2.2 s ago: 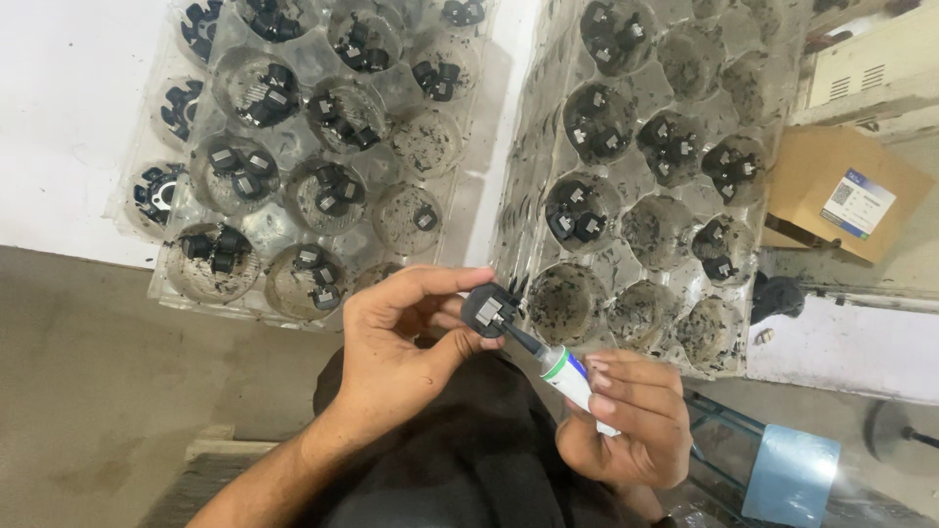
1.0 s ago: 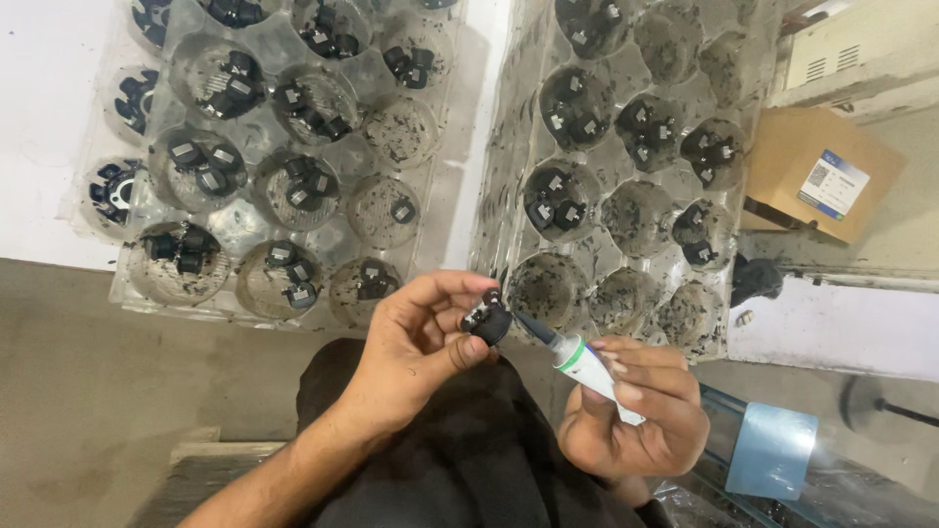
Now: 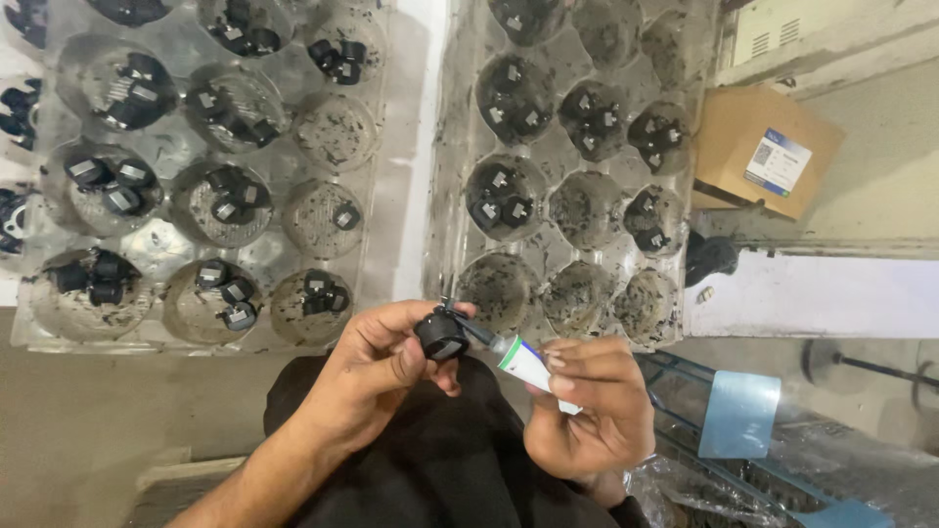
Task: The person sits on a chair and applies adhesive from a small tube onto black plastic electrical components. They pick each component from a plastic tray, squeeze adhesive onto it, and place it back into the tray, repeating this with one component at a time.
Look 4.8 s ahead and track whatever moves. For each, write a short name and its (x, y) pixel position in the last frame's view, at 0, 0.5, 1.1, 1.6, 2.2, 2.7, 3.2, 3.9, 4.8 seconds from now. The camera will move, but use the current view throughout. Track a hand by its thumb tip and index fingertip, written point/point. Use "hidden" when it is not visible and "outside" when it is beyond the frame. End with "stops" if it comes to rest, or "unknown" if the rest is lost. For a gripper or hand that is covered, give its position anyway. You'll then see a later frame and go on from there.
white adhesive tube with black nozzle: (525, 362) (766, 412) (804, 394) (800, 366) (739, 318) (596, 301) (531, 323) (519, 369) (508, 360)
round black electrical component: (442, 333) (539, 241) (647, 215) (658, 215) stops
round black electrical component: (346, 217) (346, 217) (346, 217) (346, 217) (346, 217) (346, 217) (329, 208) (424, 310) (425, 300)
left hand: (419, 344)/(460, 312) (543, 267)/(540, 222) (656, 232)/(642, 209) (675, 232)/(654, 198) (358, 177)/(339, 180) (315, 229)/(315, 189) (346, 220)/(341, 186) (431, 332)/(429, 281) (426, 330)/(432, 261)
right hand: (530, 368)/(568, 373) (778, 425)/(799, 437) (817, 405)/(827, 414) (812, 374)/(825, 383) (756, 328)/(781, 324) (620, 306)/(633, 284) (539, 334)/(562, 320) (523, 380)/(562, 394) (521, 362)/(552, 381)

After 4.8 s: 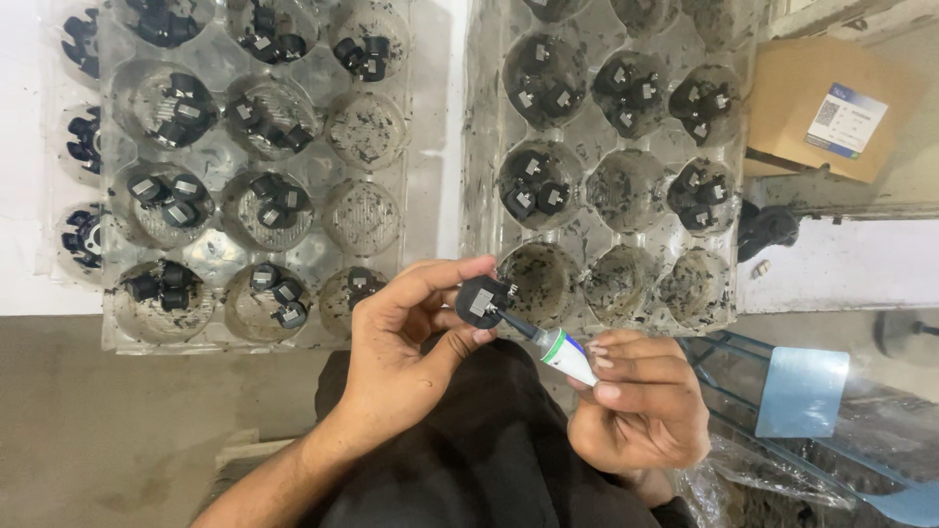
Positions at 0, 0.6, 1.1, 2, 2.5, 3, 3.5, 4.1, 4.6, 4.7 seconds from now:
white adhesive tube with black nozzle: (566, 356) (555, 349) (568, 344) (722, 350) (748, 336) (740, 306) (657, 280) (576, 294) (554, 337) (553, 336)
round black electrical component: (481, 301) (471, 300) (494, 320) (505, 204) (613, 173) stops
round black electrical component: hidden hidden hidden hidden hidden hidden (358, 284) (359, 278) (358, 308) (386, 313)
left hand: (484, 330)/(487, 263) (482, 331)/(480, 266) (493, 341)/(511, 292) (508, 230)/(508, 184) (587, 181)/(599, 170) (577, 141)/(585, 124) (377, 284)/(339, 275) (376, 269)/(341, 256) (398, 313)/(335, 268) (435, 322)/(376, 273)
right hand: (579, 358)/(613, 377) (570, 353)/(597, 372) (576, 350)/(609, 369) (729, 363)/(765, 385) (755, 346)/(784, 363) (750, 312)/(784, 311) (667, 286)/(700, 267) (584, 307)/(614, 302) (571, 347)/(580, 319) (568, 350)/(585, 322)

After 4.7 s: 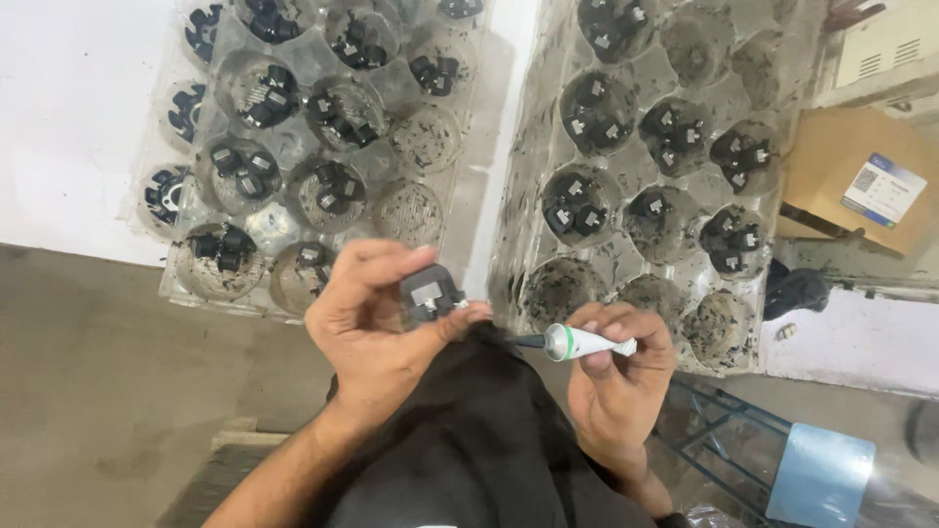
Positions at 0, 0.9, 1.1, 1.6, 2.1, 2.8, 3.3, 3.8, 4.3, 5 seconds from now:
white adhesive tube with black nozzle: (578, 343) (566, 389) (569, 393) (567, 391) (562, 376) (582, 363) (585, 358) (790, 397) (841, 401) (840, 329)
round black electrical component: (428, 292) (488, 326) (489, 330) (488, 323) (502, 321) (516, 331) (516, 324) (543, 223) (660, 243) (676, 242)
left hand: (470, 309)/(427, 252) (485, 348)/(491, 294) (494, 357)/(496, 294) (493, 353)/(493, 290) (504, 348)/(509, 290) (506, 351)/(523, 309) (501, 337)/(527, 306) (544, 245)/(542, 202) (637, 252)/(666, 236) (482, 195)/(491, 177)
right hand: (592, 357)/(611, 335) (571, 393)/(607, 402) (573, 390)/(607, 407) (572, 397)/(607, 406) (571, 379)/(601, 390) (588, 363)/(624, 379) (593, 358)/(628, 374) (807, 412)/(833, 432) (860, 414)/(876, 428) (847, 334)/(878, 351)

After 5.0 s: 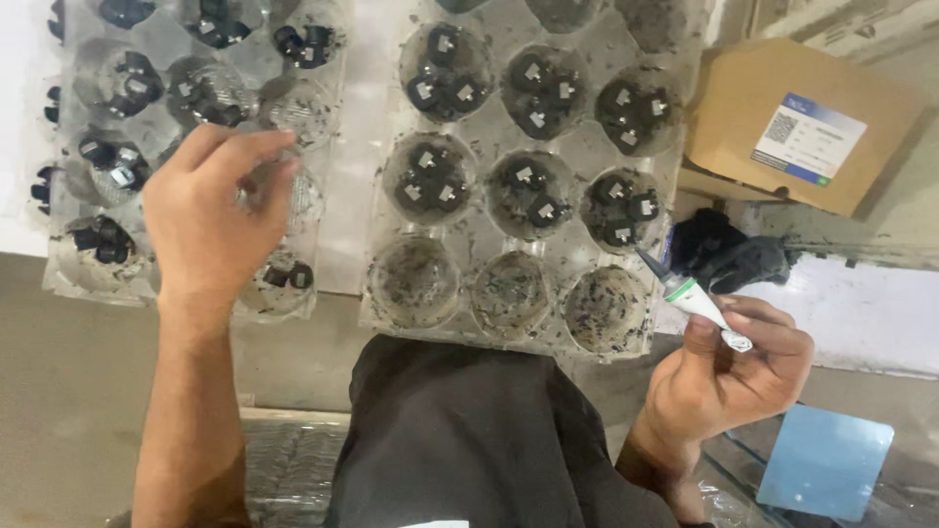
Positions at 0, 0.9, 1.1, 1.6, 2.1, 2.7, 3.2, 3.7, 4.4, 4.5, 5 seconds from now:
white adhesive tube with black nozzle: (694, 302) (479, 290) (437, 290) (391, 342) (366, 352) (353, 353) (347, 336) (373, 337) (383, 331) (387, 334) (586, 345)
round black electrical component: (274, 276) (252, 260) (295, 227) (311, 275) (311, 287) (303, 283) (318, 279) (325, 301) (314, 293) (310, 295) (391, 211)
left hand: (287, 168)/(285, 147) (284, 252)/(260, 233) (306, 252)/(294, 204) (324, 295)/(313, 232) (320, 316)/(315, 253) (316, 315)/(312, 249) (324, 307)/(335, 249) (317, 324)/(346, 275) (290, 306)/(348, 274) (281, 305)/(355, 275) (403, 235)/(398, 185)
right hand: (697, 308)/(736, 327) (500, 291)/(515, 276) (454, 294)/(468, 236) (392, 341)/(418, 358) (366, 362)/(396, 367) (358, 359)/(384, 367) (355, 337)/(373, 347) (377, 334)/(408, 350) (388, 331)/(414, 344) (394, 333)/(420, 346) (586, 360)/(637, 376)

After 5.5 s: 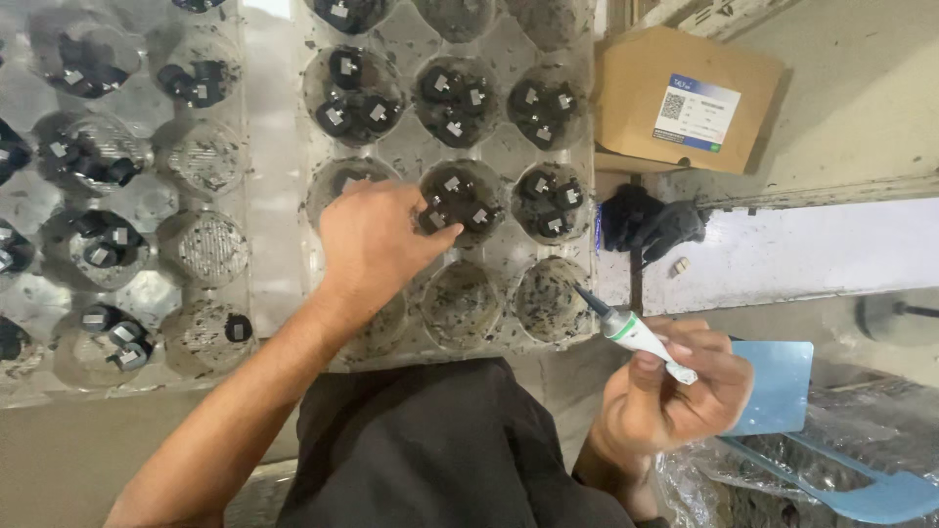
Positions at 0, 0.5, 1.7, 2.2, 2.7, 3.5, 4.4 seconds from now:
white adhesive tube with black nozzle: (635, 334) (635, 298) (418, 292) (390, 338) (360, 388) (359, 388) (374, 415)
round black electrical component: (238, 327) (238, 327) (230, 324) (254, 300) (280, 328) (286, 332) (300, 345)
left hand: (453, 231)/(418, 218) (466, 236)/(423, 225) (245, 322)/(229, 300) (258, 319)/(200, 281) (274, 346)/(259, 299) (283, 358)/(277, 295) (293, 379)/(306, 311)
right hand: (647, 345)/(675, 353) (646, 305)/(670, 306) (430, 299)/(435, 271) (398, 344)/(412, 336) (371, 386)/(386, 415) (376, 383)/(379, 417) (378, 441)/(443, 416)

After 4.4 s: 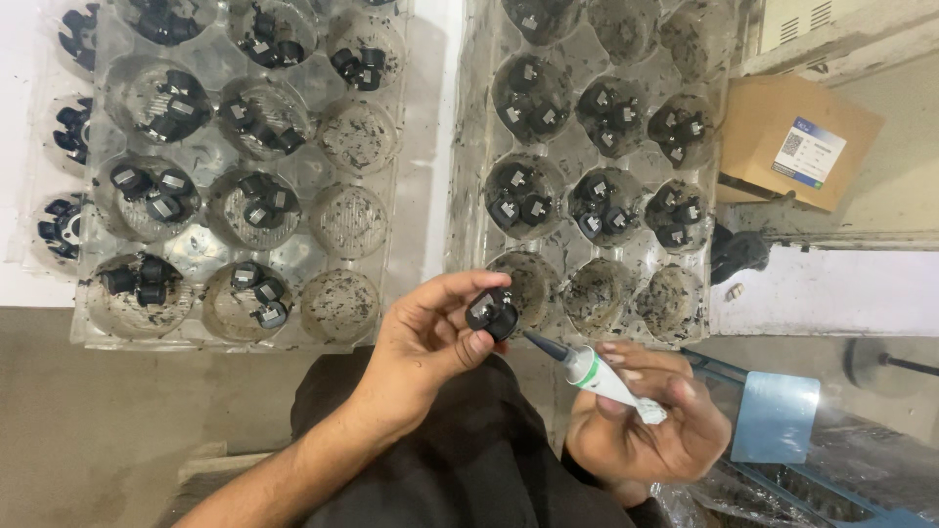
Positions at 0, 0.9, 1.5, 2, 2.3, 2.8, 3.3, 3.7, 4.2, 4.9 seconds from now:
white adhesive tube with black nozzle: (599, 375) (558, 352) (644, 325) (759, 315) (709, 289) (646, 280) (679, 261) (687, 307) (690, 358) (681, 354)
round black electrical component: (493, 312) (490, 320) (495, 277) (493, 289) (493, 286) (493, 286) (493, 286) (493, 286) hidden hidden
round black electrical component: (270, 314) (270, 314) (270, 314) (270, 314) (270, 314) (270, 314) (248, 328) (410, 300) (589, 313) (588, 318)
left hand: (494, 341)/(500, 282) (476, 337)/(501, 299) (498, 299)/(494, 258) (486, 307)/(490, 271) (347, 266)/(309, 236) (257, 327)/(220, 317) (266, 296)/(226, 308) (427, 319)/(389, 260) (587, 334)/(583, 282) (587, 340)/(583, 285)
right hand: (616, 396)/(667, 381) (562, 351)/(603, 367) (641, 331)/(677, 341) (767, 323)/(796, 332) (715, 296)/(751, 302) (658, 279)/(686, 268) (689, 265)/(714, 254) (698, 315)/(716, 301) (687, 356)/(733, 362) (680, 347)/(724, 359)

